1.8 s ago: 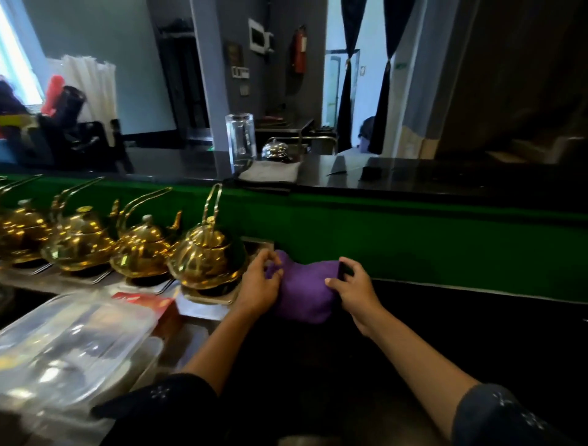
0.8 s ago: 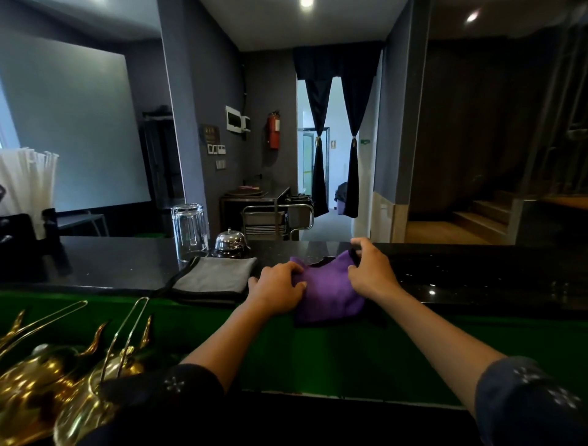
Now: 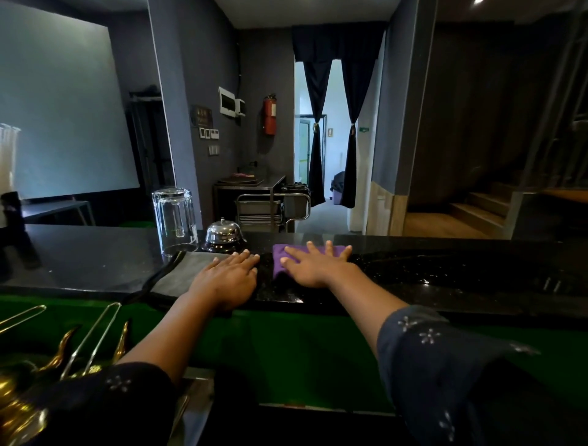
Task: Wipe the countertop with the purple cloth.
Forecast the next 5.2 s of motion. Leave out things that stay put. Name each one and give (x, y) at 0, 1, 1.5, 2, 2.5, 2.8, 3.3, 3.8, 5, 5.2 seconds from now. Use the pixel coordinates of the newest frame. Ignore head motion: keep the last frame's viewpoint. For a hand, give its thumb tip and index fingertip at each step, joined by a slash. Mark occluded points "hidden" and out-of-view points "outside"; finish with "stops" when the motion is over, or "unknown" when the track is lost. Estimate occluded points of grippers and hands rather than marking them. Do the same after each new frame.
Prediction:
purple cloth: (301, 253) (296, 245) (303, 258) (314, 234) (286, 239) (301, 256) (318, 265) (333, 273) (391, 238) (359, 254)
left hand: (256, 267)/(258, 250) (259, 267)/(259, 252) (260, 263)/(261, 247) (264, 263)/(263, 250) (258, 256)/(259, 248) (258, 259)/(260, 249) (256, 259)/(260, 249) (258, 260)/(260, 252) (312, 262)/(305, 248) (312, 262)/(303, 249)
right hand: (284, 258)/(289, 244) (283, 250)/(293, 237) (290, 260)/(293, 245) (300, 237)/(305, 227) (267, 245)/(271, 233) (286, 262)/(287, 247) (303, 274)/(300, 255) (317, 283)/(312, 263) (376, 240)/(379, 230) (342, 262)/(340, 246)

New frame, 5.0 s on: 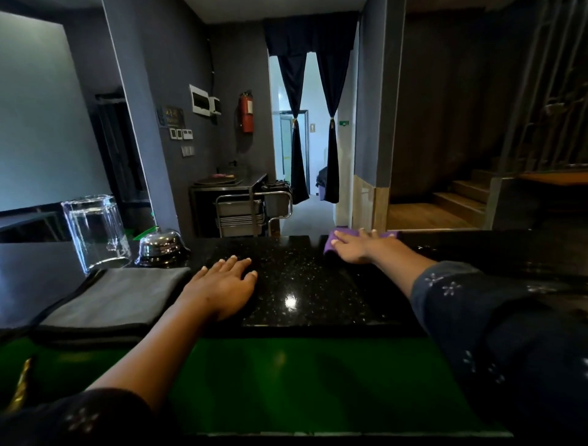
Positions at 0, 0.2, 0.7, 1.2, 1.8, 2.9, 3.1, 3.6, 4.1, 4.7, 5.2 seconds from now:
purple cloth: (350, 236) (309, 258) (302, 262) (352, 267) (386, 260) (409, 231) (412, 234) (470, 262) (479, 288) (481, 275) (523, 272)
left hand: (254, 271)/(250, 255) (254, 271)/(248, 256) (255, 270)/(249, 255) (254, 270)/(247, 255) (256, 269)/(249, 254) (342, 266)/(325, 249) (342, 266)/(325, 250) (350, 268)/(324, 253) (351, 269)/(324, 251) (353, 273)/(324, 255) (477, 270)/(431, 248)
right hand: (333, 240)/(339, 228) (288, 269)/(290, 250) (277, 271)/(284, 252) (326, 272)/(332, 254) (367, 266)/(371, 249) (394, 234)/(396, 224) (395, 238)/(397, 226) (455, 269)/(448, 252) (459, 298)/(446, 271) (467, 287)/(452, 265) (510, 283)/(488, 261)

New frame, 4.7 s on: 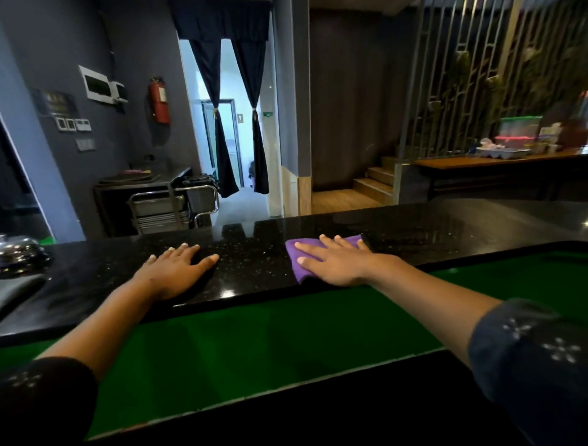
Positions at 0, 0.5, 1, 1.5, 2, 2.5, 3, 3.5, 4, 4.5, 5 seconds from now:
purple cloth: (314, 247) (347, 241) (318, 217) (379, 209) (393, 224) (338, 229) (264, 222) (268, 235) (334, 237) (305, 251) (380, 245)
left hand: (215, 259)/(197, 246) (312, 244)/(288, 229) (316, 247)/(296, 231) (318, 247)/(298, 232) (317, 246)/(295, 233) (234, 242)/(209, 228) (199, 251)/(192, 242) (193, 254)/(188, 243) (204, 257)/(187, 245) (204, 256)/(196, 250) (346, 227)/(339, 222)
right hand: (300, 258)/(298, 242) (333, 251)/(328, 236) (304, 225)/(307, 212) (363, 214)/(365, 206) (384, 229)/(378, 218) (325, 236)/(323, 225) (244, 232)/(248, 220) (245, 242)/(252, 229) (315, 243)/(324, 231) (287, 259)/(291, 243) (361, 252)/(360, 237)

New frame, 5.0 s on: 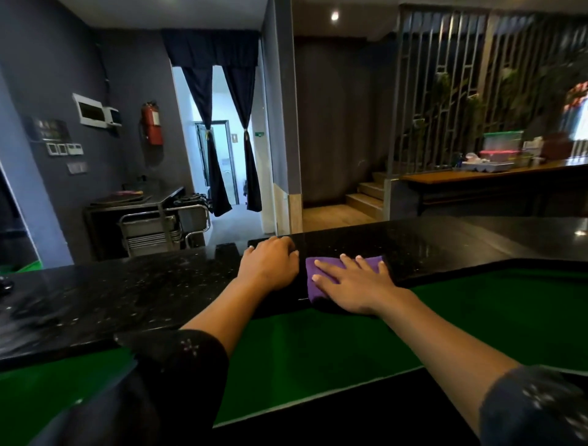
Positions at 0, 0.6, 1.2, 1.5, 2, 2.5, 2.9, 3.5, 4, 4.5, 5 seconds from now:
purple cloth: (334, 267) (382, 242) (366, 224) (367, 231) (423, 242) (420, 255) (417, 243) (428, 232) (403, 220) (405, 217) (419, 228)
left hand: (299, 249)/(295, 245) (325, 259)/(313, 248) (327, 261)/(315, 248) (326, 260)/(313, 247) (327, 260)/(313, 248) (327, 260)/(313, 248) (332, 259)/(319, 247) (404, 252)/(384, 241) stops
right hand: (313, 275)/(317, 259) (367, 247)/(367, 236) (355, 229)/(355, 223) (352, 235)/(354, 227) (407, 246)/(410, 236) (407, 257)/(403, 247) (401, 248)/(399, 238) (415, 239)/(409, 230) (392, 224)/(390, 217) (399, 220)/(397, 215) (411, 234)/(405, 226)

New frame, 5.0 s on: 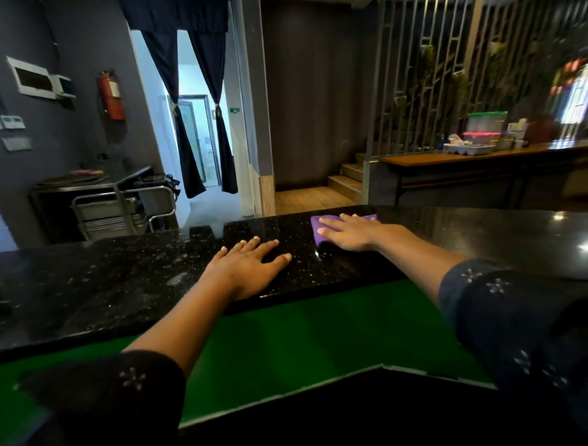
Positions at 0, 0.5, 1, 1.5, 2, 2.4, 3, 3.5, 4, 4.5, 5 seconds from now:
purple cloth: (333, 222) (332, 237) (329, 237) (322, 236) (162, 262) (228, 252) (171, 235) (269, 240) (155, 282) (109, 262) (13, 281)
left hand: (288, 255)/(278, 237) (288, 256)/(278, 237) (288, 255)/(277, 238) (165, 257)/(153, 243) (110, 276)/(101, 259) (108, 277)/(101, 259) (107, 273)/(105, 256) (107, 275)/(102, 258) (98, 269)/(98, 257) outside outside
right hand: (317, 229)/(320, 218) (318, 245)/(318, 230) (308, 246)/(314, 230) (298, 242)/(313, 229) (123, 279)/(148, 254) (211, 262)/(222, 243) (141, 246)/(163, 230) (254, 248)/(266, 232) (116, 299)/(146, 269) (69, 277)/(108, 253) outside/(12, 271)

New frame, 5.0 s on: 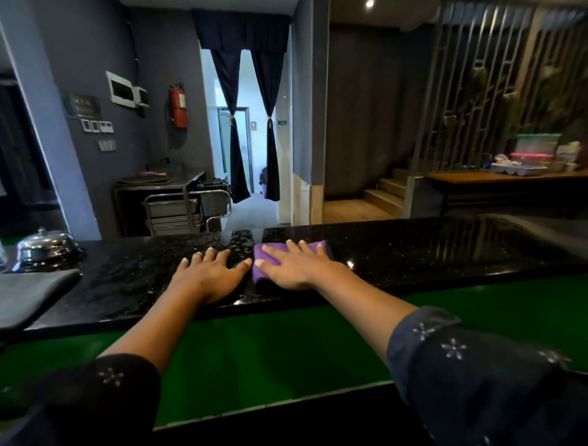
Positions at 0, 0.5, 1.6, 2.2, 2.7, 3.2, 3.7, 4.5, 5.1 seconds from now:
purple cloth: (280, 251) (326, 245) (325, 256) (288, 226) (277, 264) (269, 232) (198, 271) (205, 239) (313, 228)
left hand: (249, 260)/(227, 247) (251, 262)/(227, 247) (249, 264)/(227, 250) (243, 258)/(231, 245) (233, 255)/(223, 246) (167, 267)/(153, 252) (163, 267)/(149, 254) (164, 267)/(154, 253) (165, 266)/(155, 252)
right hand: (257, 262)/(266, 244) (308, 252)/(312, 237) (305, 265)/(309, 249) (268, 231)/(277, 220) (257, 276)/(259, 256) (245, 238)/(260, 226) (172, 286)/(186, 263) (182, 249)/(198, 234) (291, 233)/(303, 222)

